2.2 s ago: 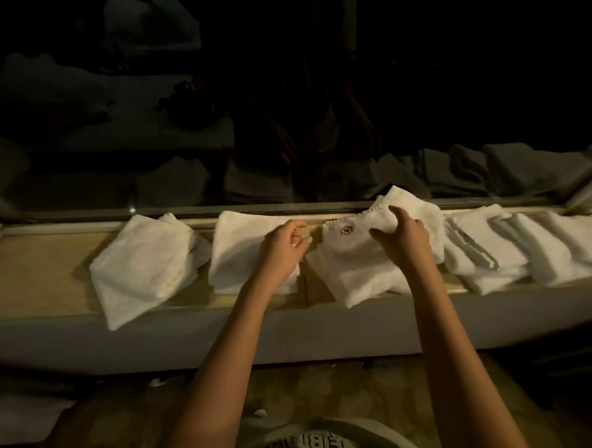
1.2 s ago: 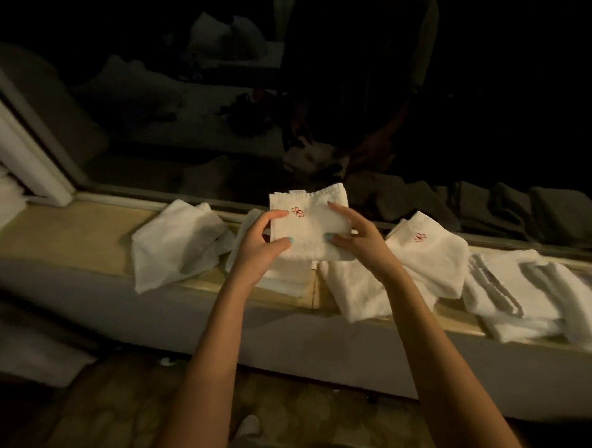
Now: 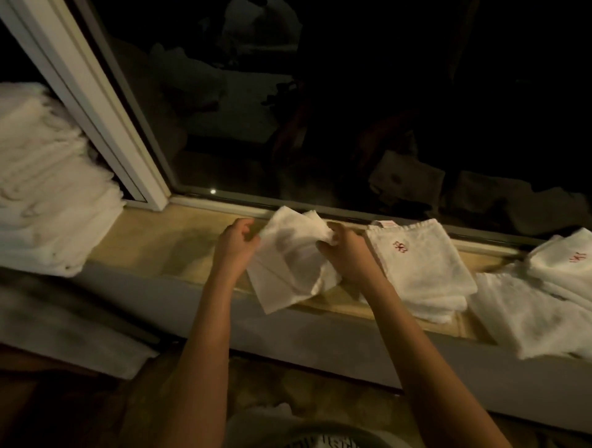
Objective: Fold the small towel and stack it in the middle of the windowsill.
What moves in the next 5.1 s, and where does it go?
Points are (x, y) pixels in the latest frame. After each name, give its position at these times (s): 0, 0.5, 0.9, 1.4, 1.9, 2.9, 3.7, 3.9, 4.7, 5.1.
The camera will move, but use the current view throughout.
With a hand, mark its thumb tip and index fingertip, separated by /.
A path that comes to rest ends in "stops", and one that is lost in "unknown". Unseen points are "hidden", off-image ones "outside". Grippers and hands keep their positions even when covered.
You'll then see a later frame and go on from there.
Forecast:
plain white towel: (294, 248) (297, 246) (293, 247) (291, 242) (298, 250) (287, 229) (346, 185) (380, 191) (488, 233) (446, 260)
left hand: (259, 237)/(252, 222) (282, 228)/(279, 217) (290, 211)/(288, 215) (295, 205)/(297, 201) (279, 234)/(274, 239) (290, 190)/(286, 191) (345, 146)/(341, 130) (375, 144)/(387, 119) (439, 191)/(431, 178) (395, 212)/(393, 212)
right hand: (319, 239)/(325, 219) (320, 260)/(335, 252) (324, 256)/(329, 256) (308, 219)/(310, 215) (324, 226)/(329, 232) (312, 217)/(313, 219) (377, 185)/(387, 165) (407, 188)/(414, 170) (514, 195)/(506, 190) (457, 212)/(464, 215)

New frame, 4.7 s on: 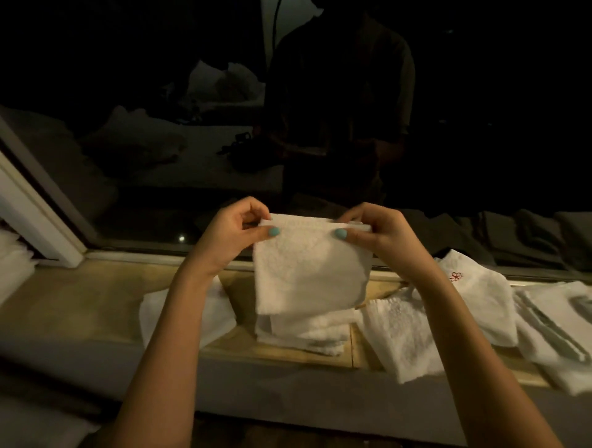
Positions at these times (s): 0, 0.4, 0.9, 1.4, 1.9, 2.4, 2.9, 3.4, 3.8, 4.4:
plain white towel: (310, 265) (308, 292) (300, 284) (304, 292) stops
plain white towel: (180, 316) (180, 316) (180, 316) (180, 316) (179, 317) (174, 326) (172, 329) (173, 332) (175, 337) (138, 319)
left hand: (278, 231)/(272, 220) (272, 251)/(267, 250) (274, 251)/(270, 246) (230, 258)/(228, 247) (149, 314)/(147, 302) (147, 308)/(151, 289) (149, 298)/(149, 292) (150, 303)/(154, 290) (157, 309)/(158, 297) (148, 285)/(137, 275)
right hand: (335, 230)/(335, 225) (323, 246)/(327, 249) (333, 279)/(324, 259) (289, 252)/(292, 222) (202, 296)/(211, 283) (206, 310)/(213, 305) (199, 299)/(207, 288) (205, 297)/(211, 299) (207, 302)/(214, 288) (190, 302)/(190, 292)

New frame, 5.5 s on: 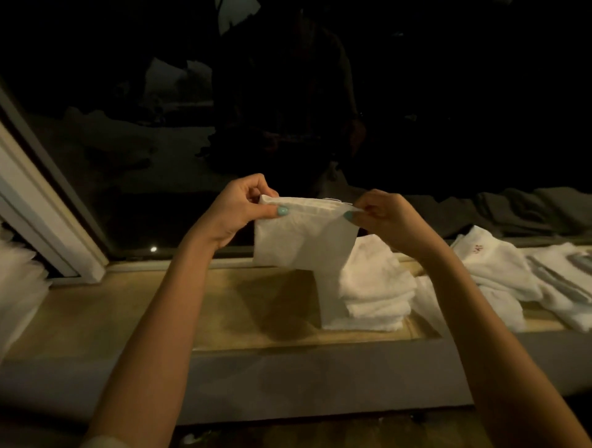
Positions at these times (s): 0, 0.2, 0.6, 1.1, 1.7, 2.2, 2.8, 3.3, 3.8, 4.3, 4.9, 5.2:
plain white towel: (303, 233) (340, 219) (376, 204) (369, 259) (362, 268) (363, 257) (371, 258) stops
white towel with red flower: (495, 261) (495, 261) (495, 261) (495, 261) (495, 261) (495, 261) (495, 261) (470, 264) (451, 269) (463, 267) (454, 307) (458, 308)
left hand: (281, 212)/(271, 202) (318, 191)/(304, 177) (361, 157)/(344, 140) (342, 224)/(332, 220) (335, 241)/(328, 226) (340, 268)/(343, 253) (368, 256)/(366, 244) (463, 266)/(455, 259) (463, 266)/(450, 266) (481, 254)/(474, 256) (459, 275)/(455, 270) (462, 275)/(464, 268)
right hand: (347, 213)/(348, 212) (384, 195)/(380, 190) (418, 160)/(410, 158) (388, 212)/(382, 216) (385, 253)/(371, 239) (378, 247)/(370, 222) (428, 257)/(432, 235) (534, 261)/(533, 250) (508, 247)/(506, 247) (525, 243)/(529, 244) (534, 294)/(529, 293) (517, 268)/(508, 264)

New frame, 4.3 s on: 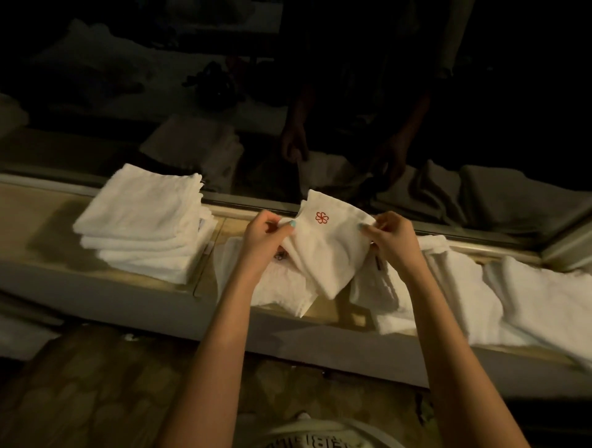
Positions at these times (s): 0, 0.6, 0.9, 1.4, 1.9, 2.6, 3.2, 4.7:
white towel with red flower: (327, 240) (290, 285) (292, 285) (291, 283) (290, 276) (286, 280) (292, 293) (288, 300)
left hand: (292, 225)/(284, 226) (254, 242)/(253, 236) (255, 243)/(258, 236) (260, 245)/(260, 240) (255, 235)/(254, 238) (255, 237)/(251, 228) (270, 274)/(273, 264) (263, 261)/(263, 256)
right hand: (360, 224)/(368, 226) (330, 281)/(333, 279) (324, 249)/(326, 243) (316, 253)/(314, 243) (309, 235)/(309, 234) (313, 230)/(321, 229) (319, 254)/(329, 241) (312, 271)/(310, 255)

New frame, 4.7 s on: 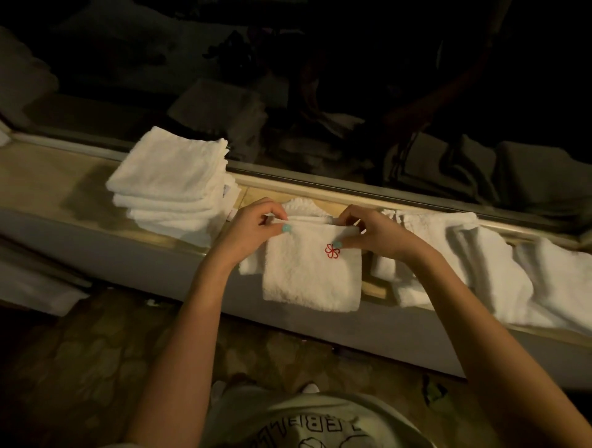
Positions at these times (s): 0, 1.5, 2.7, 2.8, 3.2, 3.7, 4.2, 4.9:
white towel with red flower: (312, 265) (310, 265) (121, 137) (115, 142) (164, 152) (182, 165) (182, 155) (174, 156)
left hand: (287, 227)/(288, 223) (287, 224)/(285, 216) (70, 79)/(51, 68) (67, 79)/(49, 71) (131, 100)/(129, 96) (141, 123)/(143, 107) (141, 148)/(144, 133) (203, 178)/(214, 165)
right hand: (335, 241)/(335, 225) (336, 234)/(340, 234) (168, 89)/(136, 76) (157, 101)/(132, 92) (172, 137)/(185, 109) (194, 159)/(207, 132) (201, 148)/(214, 125) (282, 203)/(295, 189)

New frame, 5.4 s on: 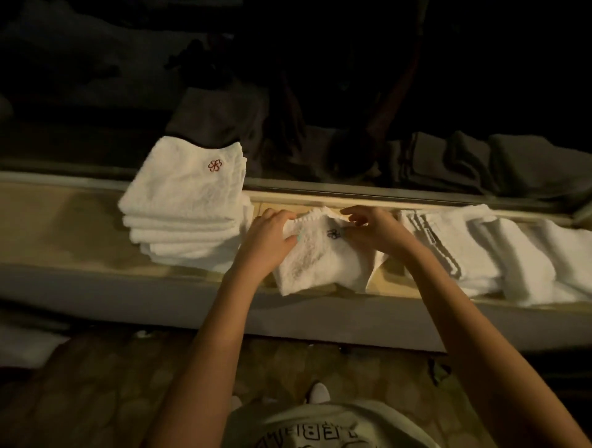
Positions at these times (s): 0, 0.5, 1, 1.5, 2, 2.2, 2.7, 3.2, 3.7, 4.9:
white towel with blue flower: (319, 251) (322, 252) (312, 253) (313, 256) (312, 257) (312, 258) (314, 254) (329, 238) (339, 239) (316, 150)
left hand: (296, 234)/(296, 213) (296, 228)/(290, 225) (275, 227)/(269, 232) (270, 240)/(265, 245) (270, 249)/(262, 240) (277, 258)/(265, 259) (277, 237)/(272, 240) (298, 214)/(294, 192) (309, 203)/(315, 200) (281, 107)/(266, 104)
right hand: (343, 228)/(340, 210) (344, 218)/(340, 215) (315, 222)/(313, 221) (303, 220)/(305, 221) (298, 222)/(304, 218) (304, 223)/(307, 224) (310, 223)/(312, 217) (348, 201)/(345, 187) (360, 206)/(356, 199) (365, 119)/(372, 101)

